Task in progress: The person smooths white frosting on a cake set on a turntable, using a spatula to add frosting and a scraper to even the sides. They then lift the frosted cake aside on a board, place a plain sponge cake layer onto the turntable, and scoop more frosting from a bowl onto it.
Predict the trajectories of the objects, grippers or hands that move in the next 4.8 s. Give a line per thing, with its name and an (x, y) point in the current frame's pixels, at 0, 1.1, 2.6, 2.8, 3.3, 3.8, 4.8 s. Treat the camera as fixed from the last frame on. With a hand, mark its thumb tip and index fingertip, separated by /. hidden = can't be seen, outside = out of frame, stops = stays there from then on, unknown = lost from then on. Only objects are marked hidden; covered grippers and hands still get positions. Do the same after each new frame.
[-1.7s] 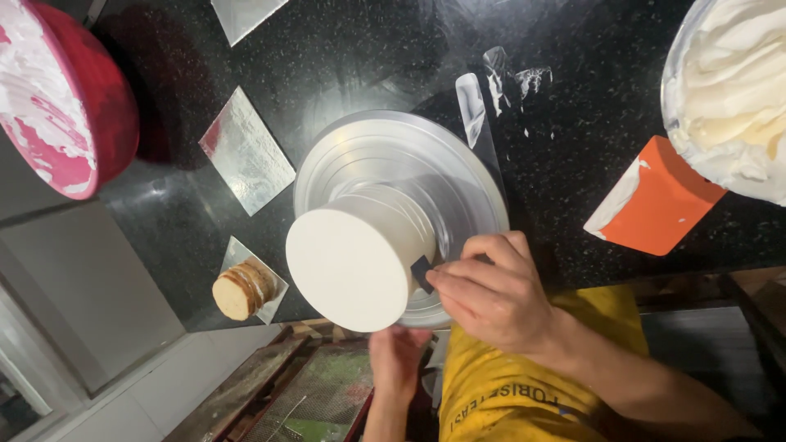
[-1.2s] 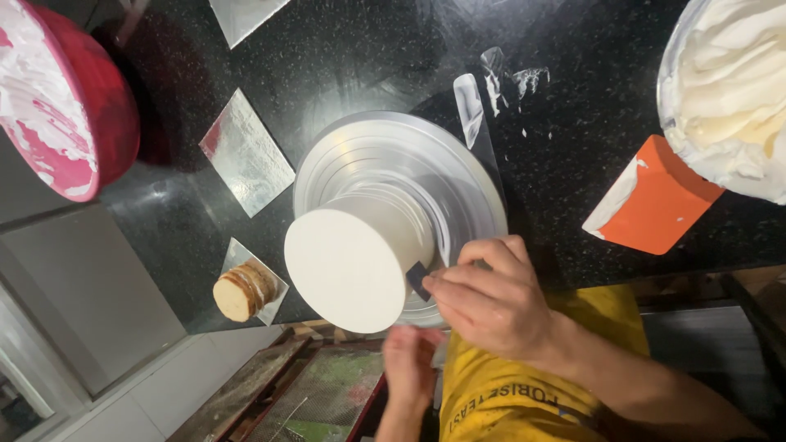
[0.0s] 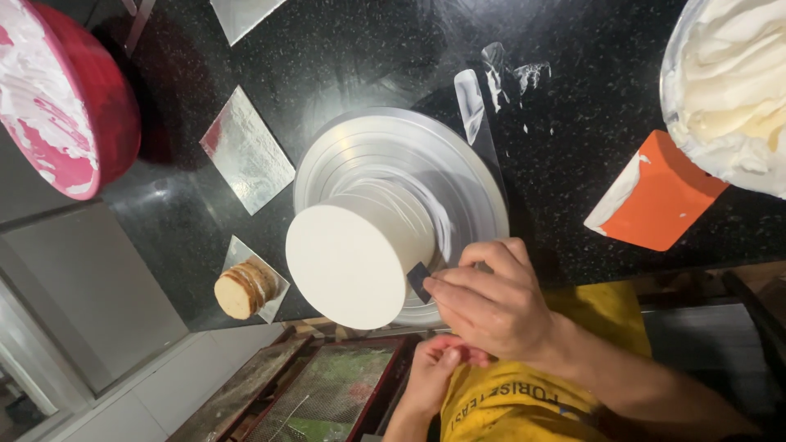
white frosted cake: (359, 257) (359, 257) (359, 257) (365, 247) stops
round metal turntable: (400, 214) (400, 214) (400, 214) (410, 207) (412, 208) (413, 205) (415, 203)
left hand: (441, 334)/(450, 337) (435, 331)/(441, 331) (428, 322)/(445, 320) (395, 312)/(411, 320) (435, 325)/(444, 325) (417, 316)/(437, 318) (444, 321)/(455, 310)
right hand: (431, 291)/(429, 284) (433, 292)/(430, 283) (427, 304)/(424, 292) (431, 305)/(427, 291) stops

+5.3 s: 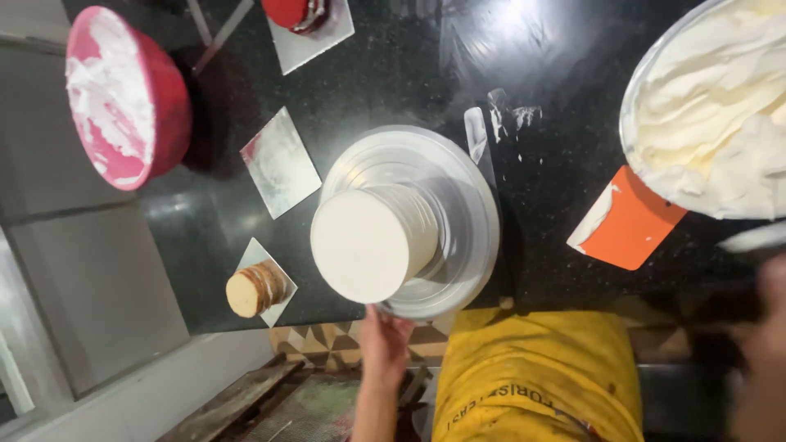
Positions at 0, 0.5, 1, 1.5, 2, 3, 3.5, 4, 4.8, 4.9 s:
white frosted cake: (372, 242) (363, 204) (363, 204) (363, 204) (363, 204) (363, 204) (363, 204) (363, 204) (385, 210) (385, 198)
round metal turntable: (410, 221) (388, 181) (388, 181) (388, 181) (388, 181) (388, 181) (388, 181) (388, 181) (412, 192) (417, 180)
small dark scraper: (753, 239) (736, 44) (736, 44) (736, 44) (736, 44) hidden hidden hidden hidden hidden
long metal spatula: (484, 160) (484, 160) (469, 238) (231, 395) (243, 361) (321, 144) (319, 152) (314, 138) (629, 135) (637, 138)
dark cloth rag: hidden (314, 257) (305, 225) (341, 292) (283, 229) (207, 246) stops
left hand: (369, 302)/(394, 304) (338, 284)/(339, 272) (321, 240)/(297, 216) (298, 293)/(308, 275) (238, 190)/(238, 186) (577, 289)/(592, 234) (578, 284)/(577, 235) (581, 275)/(579, 222) (303, 166)/(304, 157) (304, 179)/(319, 178)

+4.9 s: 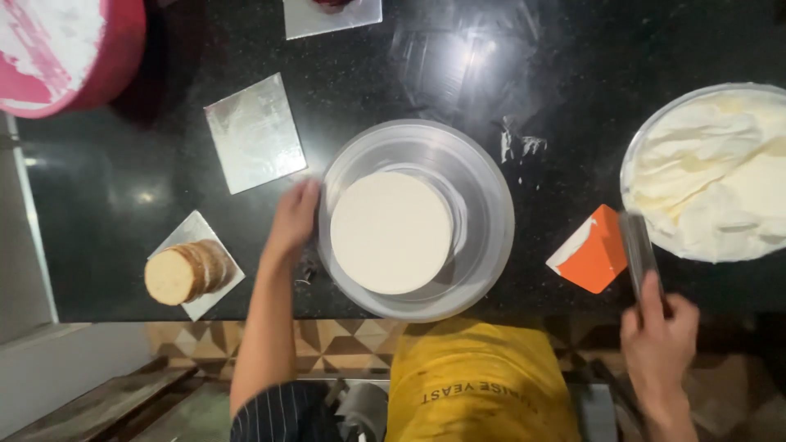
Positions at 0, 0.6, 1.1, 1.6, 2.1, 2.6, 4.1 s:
white frosted cake: (392, 232) (457, 235) stops
round metal turntable: (415, 221) (457, 216) stops
long metal spatula: (641, 264) (513, 319) (514, 311) (504, 307) (490, 312) hidden (388, 320)
dark cloth rag: (307, 264) (307, 264) (307, 264) (307, 264) (307, 264) (307, 264) (364, 412)
left hand: (318, 190)/(326, 192) (498, 411)/(528, 348) (496, 406)/(522, 341) (488, 405)/(513, 337) (472, 410)/(492, 345) (428, 374)/(445, 347) (332, 317)/(343, 299)
right hand: (632, 317)/(651, 283) (540, 389)/(530, 330) (535, 376)/(530, 318) (525, 374)/(522, 314) (514, 378)/(505, 321) (555, 388)/(546, 344) (417, 351)/(422, 346)

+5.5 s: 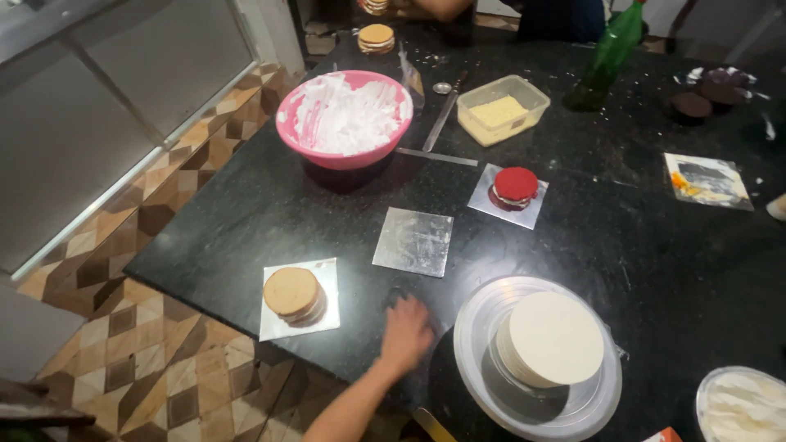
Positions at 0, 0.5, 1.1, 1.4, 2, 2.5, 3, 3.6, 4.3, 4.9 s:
white frosted cake: (550, 339) (550, 339) (589, 378) (601, 413) (598, 441) outside outside (554, 433) (550, 351) (629, 403)
round metal turntable: (537, 357) (537, 357) (561, 397) (575, 425) outside outside outside (524, 437) (548, 369) (608, 418)
dark cloth rag: (403, 307) (441, 326) (499, 354) (545, 376) stops
left hand: (428, 335)/(424, 310) (455, 425)/(459, 409) (449, 350)/(457, 346) outside outside outside outside outside (481, 368)/(490, 376) outside

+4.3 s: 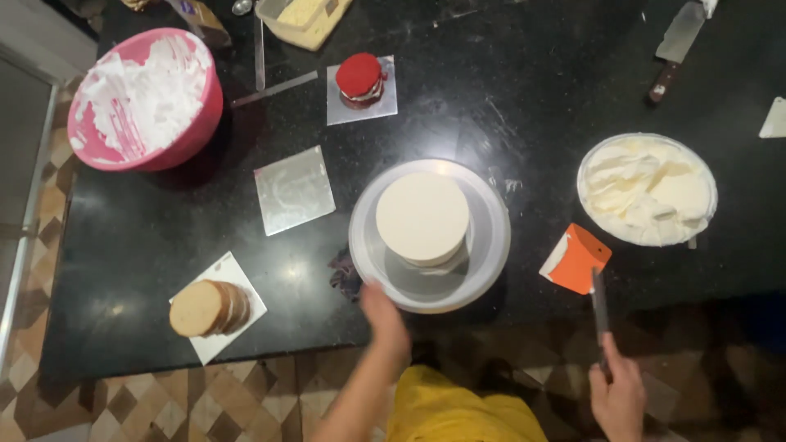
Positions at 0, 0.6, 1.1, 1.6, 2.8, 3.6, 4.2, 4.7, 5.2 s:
white frosted cake: (422, 220) (479, 225) (479, 225) (453, 233) (429, 218) (449, 238) (452, 225) (465, 222) (466, 222)
round metal turntable: (430, 236) (481, 244) (481, 244) (463, 253) (399, 238) (390, 253) stops
long metal spatula: (602, 325) (518, 339) (525, 342) (672, 288) (508, 297) (483, 288) (485, 283) (490, 282) (493, 284)
square silver cake board: (295, 190) (295, 190) (295, 190) (295, 190) (295, 190) (307, 210) (338, 216) (281, 208) (280, 213)
left hand: (383, 276)/(398, 274) (512, 390)/(525, 361) (515, 395)/(529, 363) (406, 302)/(417, 305) (365, 277)/(374, 274) (315, 228)/(280, 204) (315, 217)/(327, 217) (261, 231)/(271, 223) (263, 237)/(277, 225)
right hand: (593, 363)/(606, 331) (528, 370)/(526, 331) (533, 372)/(532, 332) (651, 335)/(669, 301) (532, 325)/(543, 332) (489, 297)/(507, 320) (490, 293)/(501, 309) (496, 296)/(505, 313) (499, 296)/(506, 314)

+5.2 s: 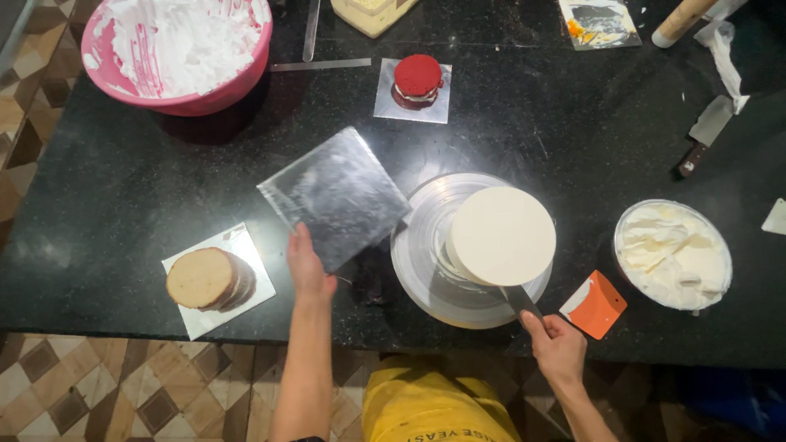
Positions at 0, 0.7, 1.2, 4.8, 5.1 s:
white frosted cake: (499, 238) (503, 230) (435, 198) (97, 213) (97, 213)
round metal turntable: (472, 250) (472, 250) (472, 250) (472, 250) (510, 228)
long metal spatula: (521, 302) (529, 297) (505, 303) (564, 303) (567, 292)
square silver cake board: (334, 199) (476, 247) (445, 230) (117, 224) (117, 224)
left hand: (300, 224)/(312, 215) (432, 238)/(449, 237) (382, 224)/(407, 214) (371, 237)/(372, 236) (441, 294)/(449, 293)
right hand: (527, 314)/(530, 333) (536, 313)/(542, 335) (507, 303)/(504, 312) (582, 351)/(584, 322) (587, 334)/(587, 309)

